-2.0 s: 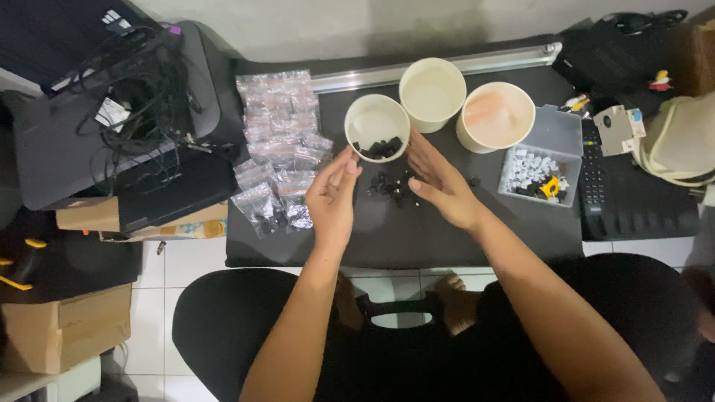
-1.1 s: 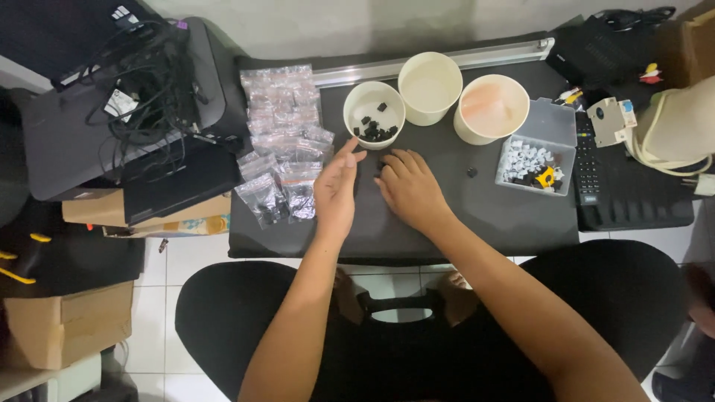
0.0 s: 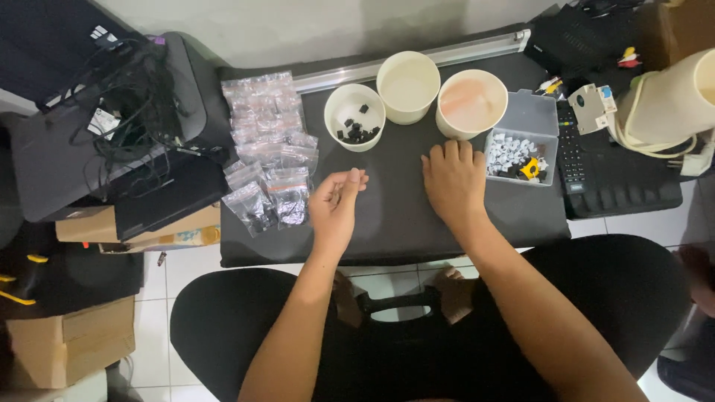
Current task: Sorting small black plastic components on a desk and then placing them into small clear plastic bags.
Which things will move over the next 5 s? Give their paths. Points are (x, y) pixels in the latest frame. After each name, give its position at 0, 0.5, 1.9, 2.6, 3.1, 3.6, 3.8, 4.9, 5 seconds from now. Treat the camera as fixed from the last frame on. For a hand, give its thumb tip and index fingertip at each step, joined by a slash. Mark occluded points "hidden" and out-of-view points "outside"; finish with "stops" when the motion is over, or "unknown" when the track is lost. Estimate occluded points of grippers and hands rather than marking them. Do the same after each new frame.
left hand: (358, 171)/(364, 174) (377, 168)/(379, 164) (378, 170)/(381, 168) (379, 172)/(381, 168) (385, 179)/(382, 173) (404, 181)/(406, 175) (401, 179)/(405, 174) (358, 166)/(357, 155) (358, 167)/(357, 156)
right hand: (427, 159)/(440, 157) (450, 166)/(460, 163) (416, 165)/(415, 162) (397, 187)/(399, 177) (415, 180)/(417, 175) (437, 158)/(435, 157) (439, 157)/(438, 154) (430, 186)/(434, 178) (424, 187)/(433, 178)

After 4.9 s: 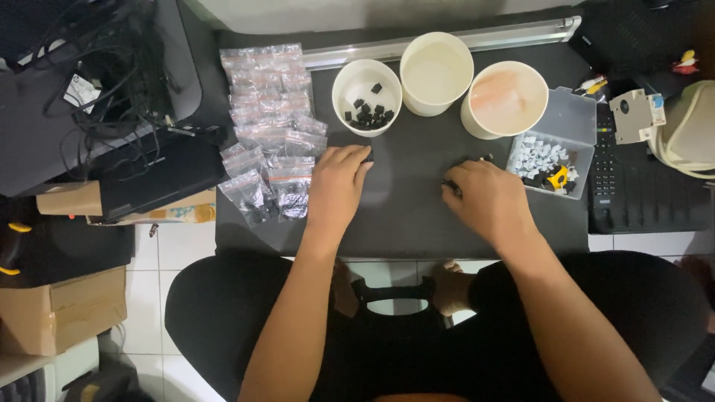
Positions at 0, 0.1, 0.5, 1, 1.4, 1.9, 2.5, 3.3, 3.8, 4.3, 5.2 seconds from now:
small black plastic component: (450, 185) (444, 185) (428, 179) (428, 178) (429, 178) (422, 179) (387, 152) stops
small black plastic component: hidden hidden hidden hidden hidden hidden hidden hidden (456, 195) (428, 191) (433, 191)
left hand: (370, 162)/(369, 150) (370, 164)/(370, 151) (373, 164)/(368, 147) (375, 167)/(367, 149) (396, 174)/(395, 165) (428, 185)/(428, 180) (387, 154)/(383, 153) (385, 166)/(369, 149) (383, 193)/(374, 190) (381, 192)/(375, 190) (386, 194)/(383, 189)
right hand: (447, 190)/(452, 181) (440, 190)/(450, 181) (427, 185)/(432, 181) (421, 175)/(427, 173) (448, 165)/(452, 161) (452, 168)/(450, 165) (454, 170)/(452, 167) (461, 170)/(461, 164) (463, 201)/(457, 191) (434, 191)/(429, 187) (435, 197)/(435, 184)

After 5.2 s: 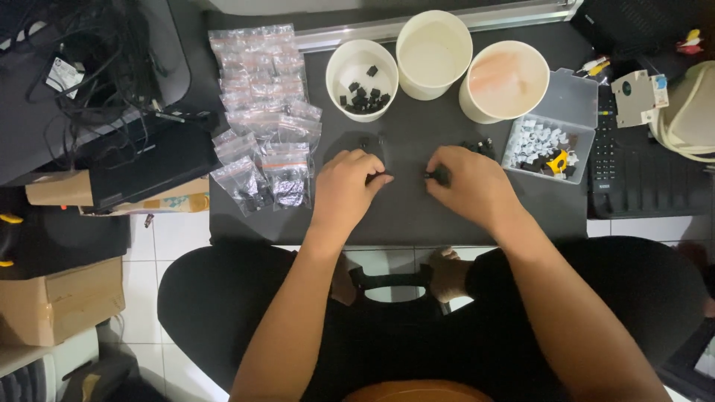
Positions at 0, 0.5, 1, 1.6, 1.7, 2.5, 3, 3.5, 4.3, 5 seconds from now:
small black plastic component: (430, 175) (422, 176) (417, 166) (409, 144) (409, 144) (407, 138) stops
small black plastic component: hidden hidden hidden hidden hidden hidden hidden (464, 180) (426, 189) (422, 182)
left hand: (383, 180)/(380, 174) (383, 180)/(382, 172) (414, 173)/(413, 166) (425, 163)/(421, 151) (431, 167)/(423, 153) (432, 170)/(419, 155) (432, 170)/(417, 154) (431, 173)/(420, 159) (404, 165)/(396, 152) (402, 166)/(395, 155)
right hand: (433, 182)/(433, 169) (419, 191)/(414, 169) (445, 162)/(445, 151) (455, 157)/(453, 147) (456, 155)/(456, 147) (460, 151)/(460, 147) (458, 150)/(459, 146) (469, 180)/(465, 178) (429, 187)/(432, 169) (423, 192)/(420, 180)

